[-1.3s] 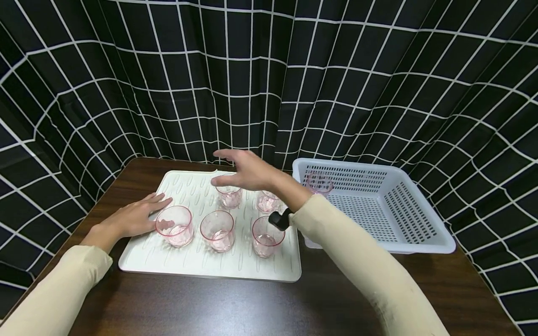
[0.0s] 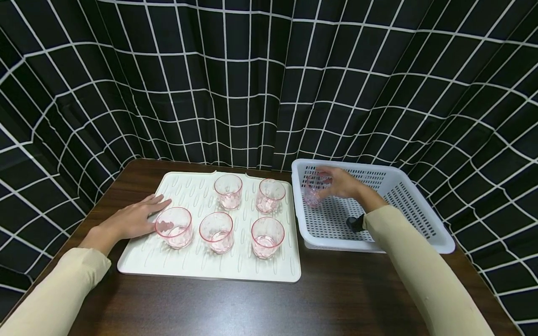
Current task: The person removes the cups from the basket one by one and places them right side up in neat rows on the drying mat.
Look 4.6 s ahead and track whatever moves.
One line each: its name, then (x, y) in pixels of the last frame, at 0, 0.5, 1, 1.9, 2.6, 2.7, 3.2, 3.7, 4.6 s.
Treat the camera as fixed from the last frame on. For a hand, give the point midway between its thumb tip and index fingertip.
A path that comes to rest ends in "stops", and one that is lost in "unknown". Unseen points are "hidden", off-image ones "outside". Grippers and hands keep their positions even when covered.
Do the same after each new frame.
clear pink cup: (315, 189) (315, 190) (315, 189) (315, 161) (281, 155) (274, 154) (239, 153) (208, 162) (187, 186)
right hand: (322, 183) (321, 184) (322, 181) (323, 147) (285, 143) (279, 142) (241, 143) (209, 154) (187, 178)

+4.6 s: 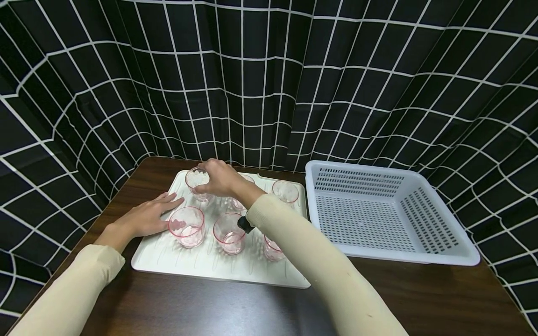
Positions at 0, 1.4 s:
right hand: (200, 178) (255, 145)

